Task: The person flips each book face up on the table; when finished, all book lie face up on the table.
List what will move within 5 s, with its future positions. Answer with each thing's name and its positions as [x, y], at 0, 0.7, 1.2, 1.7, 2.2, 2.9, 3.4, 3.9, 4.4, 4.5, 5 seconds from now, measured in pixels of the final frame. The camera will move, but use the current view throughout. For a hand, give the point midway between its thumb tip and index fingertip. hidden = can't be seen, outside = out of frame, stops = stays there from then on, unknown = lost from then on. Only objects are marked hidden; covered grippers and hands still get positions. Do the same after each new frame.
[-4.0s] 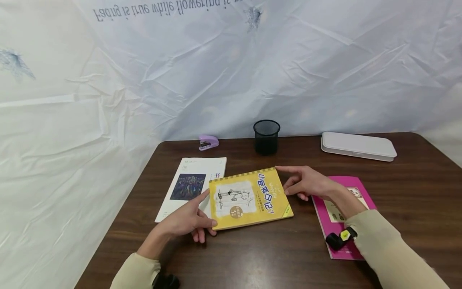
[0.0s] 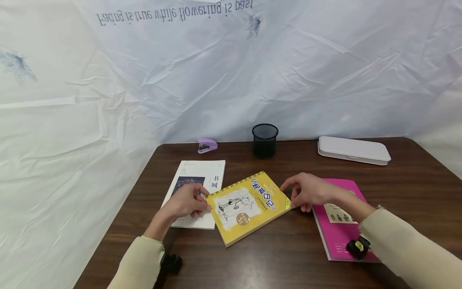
yellow book: [247, 206] [249, 206] [249, 205] [252, 205] [254, 198] [257, 190] [257, 190] [257, 189] stops
left hand: [209, 205] [209, 210] [211, 215] [217, 219] [228, 213] [236, 207] [236, 206] [236, 205] [235, 203] stops
right hand: [287, 200] [288, 194] [292, 190] [290, 185] [284, 183] [282, 186] [283, 187] [281, 188] stops

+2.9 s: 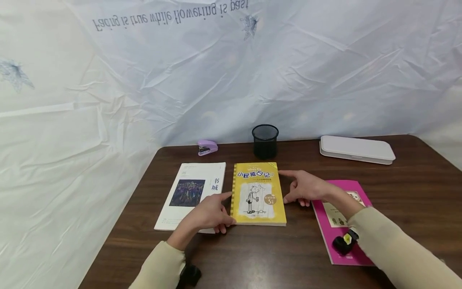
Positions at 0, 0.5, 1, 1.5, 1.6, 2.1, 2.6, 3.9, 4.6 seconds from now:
left hand: [236, 210] [236, 208] [236, 208] [235, 206] [235, 206] [235, 204] [235, 203] [254, 212] [278, 218]

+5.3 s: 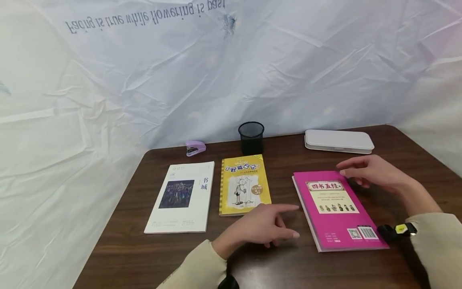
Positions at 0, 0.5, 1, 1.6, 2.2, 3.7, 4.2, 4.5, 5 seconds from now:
left hand: [302, 225] [322, 228] [320, 227] [320, 226] [317, 224] [314, 227] [317, 232] [319, 236] [315, 238]
right hand: [343, 171] [344, 174] [343, 177] [344, 178] [346, 179] [352, 174] [352, 173] [351, 171] [351, 166]

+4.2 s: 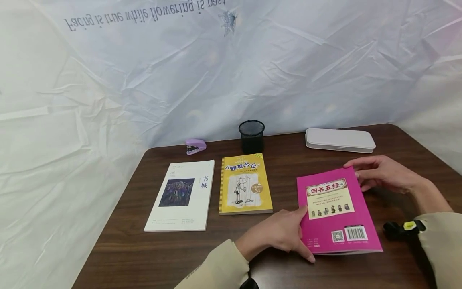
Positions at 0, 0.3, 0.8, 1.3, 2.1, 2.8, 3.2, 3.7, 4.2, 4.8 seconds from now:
pink book: [334, 209] [332, 208] [327, 203] [327, 195] [324, 188] [321, 177] [311, 181] [303, 186] [300, 189] [299, 190]
left hand: [317, 232] [318, 237] [315, 238] [311, 230] [302, 219] [286, 180] [278, 183] [268, 188] [266, 193] [264, 195]
right hand: [354, 173] [352, 171] [352, 166] [355, 159] [359, 154] [362, 146] [348, 151] [335, 159] [328, 167] [326, 171]

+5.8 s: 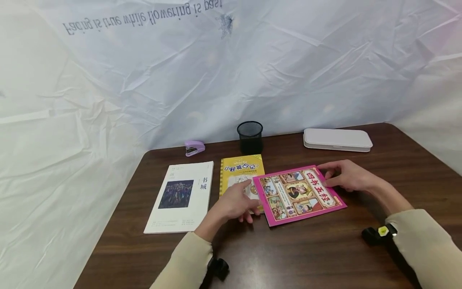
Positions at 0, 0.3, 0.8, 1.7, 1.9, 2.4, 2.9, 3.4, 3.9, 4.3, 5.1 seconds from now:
pink book: [298, 193] [298, 194] [297, 193] [294, 192] [293, 191] [292, 191] [292, 190] [293, 190] [294, 190] [299, 190] [305, 187]
left hand: [260, 193] [257, 186] [258, 183] [258, 188] [257, 190] [258, 195] [260, 198] [261, 199] [267, 200] [274, 202] [286, 202]
right hand: [324, 176] [327, 180] [335, 195] [332, 187] [333, 186] [335, 185] [332, 182] [331, 180] [327, 180] [327, 184] [331, 186]

